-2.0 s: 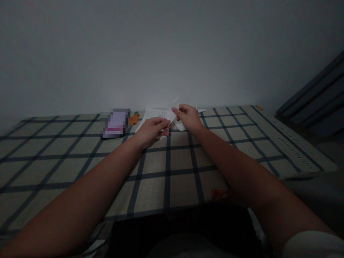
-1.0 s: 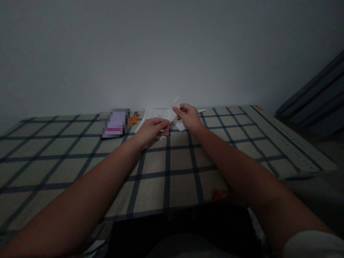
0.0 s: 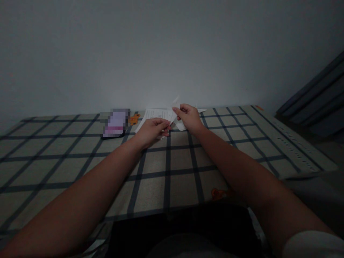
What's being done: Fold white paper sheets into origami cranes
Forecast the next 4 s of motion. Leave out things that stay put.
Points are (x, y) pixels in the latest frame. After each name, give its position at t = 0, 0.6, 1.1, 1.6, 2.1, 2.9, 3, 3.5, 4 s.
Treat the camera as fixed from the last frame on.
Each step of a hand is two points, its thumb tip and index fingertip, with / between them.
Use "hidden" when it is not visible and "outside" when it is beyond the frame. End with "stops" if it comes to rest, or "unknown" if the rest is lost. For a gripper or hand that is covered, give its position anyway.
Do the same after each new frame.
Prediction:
partly folded white paper crane: (173, 115) (172, 116) (172, 116) (171, 117) (168, 119) stops
right hand: (172, 107)/(179, 115) (169, 110)/(176, 117) (170, 110)/(178, 116) (169, 110)/(177, 117) (167, 115)/(171, 119) stops

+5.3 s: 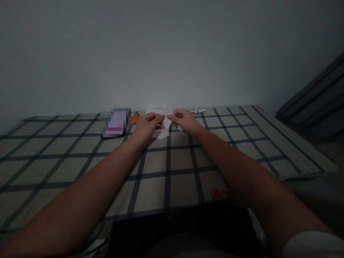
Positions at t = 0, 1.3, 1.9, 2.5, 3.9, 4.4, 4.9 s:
right hand: (166, 116)/(174, 121) (166, 119)/(167, 121) (166, 120)/(168, 121) (165, 119)/(170, 125) (165, 123)/(171, 127) stops

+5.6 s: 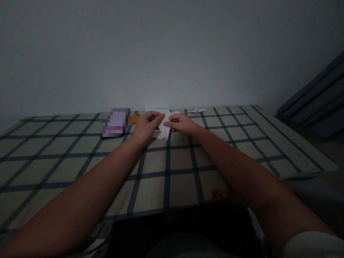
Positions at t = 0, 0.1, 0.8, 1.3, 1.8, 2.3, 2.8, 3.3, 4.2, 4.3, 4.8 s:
partly folded white paper crane: (166, 125) (166, 125) (166, 124) (168, 120) (168, 119) (168, 118) (169, 118) (170, 117) (170, 115) (169, 116) (167, 119)
left hand: (166, 116)/(163, 118) (166, 116)/(162, 118) (167, 117)/(164, 118) (168, 118)/(165, 122) (169, 119)/(166, 123) (170, 121)/(167, 124) (172, 123)/(169, 127) (172, 126)/(168, 125) (174, 127)/(168, 129) (173, 124)/(168, 127) (166, 118)/(165, 124)
right hand: (163, 124)/(172, 128) (163, 124)/(171, 128) (164, 124)/(170, 127) (168, 116)/(171, 119) (167, 117)/(169, 120) (167, 116)/(171, 119) (168, 115)/(175, 118) (169, 114)/(176, 117) (167, 115)/(174, 118) (167, 117)/(173, 119) (167, 116)/(172, 123)

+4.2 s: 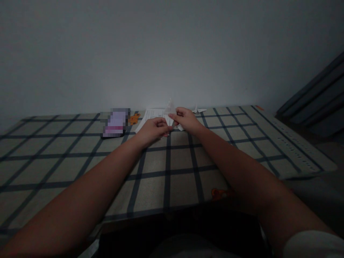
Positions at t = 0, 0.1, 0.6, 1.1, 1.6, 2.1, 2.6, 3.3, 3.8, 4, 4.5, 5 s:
partly folded white paper crane: (170, 115) (169, 116) (167, 119) (165, 118) (165, 118) (164, 117) (161, 115) (163, 118) (164, 120) (164, 119) stops
left hand: (175, 127)/(168, 129) (173, 123)/(169, 127) (167, 118)/(165, 124) (164, 115)/(163, 119) (164, 117)/(162, 121) (165, 116)/(163, 117) (161, 112)/(160, 116) (164, 115)/(163, 119) (165, 117)/(163, 120) (166, 118)/(163, 121) (168, 120)/(164, 121) (168, 121)/(166, 121)
right hand: (168, 115)/(174, 118) (167, 116)/(173, 119) (167, 115)/(173, 123) (167, 116)/(172, 123) (166, 118)/(172, 124) (166, 117)/(171, 124) (168, 118)/(170, 116) (167, 123)/(163, 117) (167, 124)/(164, 120) (167, 122)/(165, 121) (167, 121)/(167, 122) (168, 119)/(169, 120)

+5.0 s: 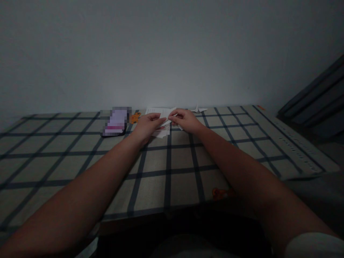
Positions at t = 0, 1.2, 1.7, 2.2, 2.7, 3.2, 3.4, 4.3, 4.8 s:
right hand: (168, 118)/(169, 119) (171, 111)/(175, 107) (168, 116)/(173, 119) (170, 114)/(175, 117) (170, 113)/(175, 118) (167, 118)/(172, 121) stops

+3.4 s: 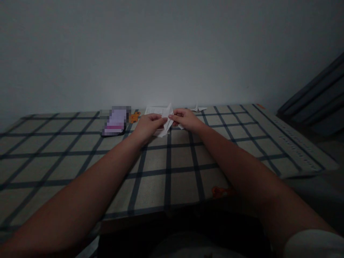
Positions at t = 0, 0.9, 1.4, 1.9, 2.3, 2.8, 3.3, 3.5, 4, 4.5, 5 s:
left hand: (168, 120)/(165, 123) (169, 120)/(166, 123) (168, 118)/(164, 122) (168, 118)/(164, 122) (167, 116)/(164, 121) (166, 115)/(164, 119) (164, 113)/(162, 118) (166, 115)/(165, 116) (165, 113)/(164, 116) (163, 112)/(161, 114) (160, 111)/(158, 114)
right hand: (167, 117)/(171, 120) (168, 115)/(171, 121) (167, 115)/(170, 120) (167, 118)/(171, 123) (167, 119)/(170, 124) (167, 121)/(172, 126) (166, 121)/(172, 127) (166, 122)/(172, 127) (166, 123)/(170, 128) stops

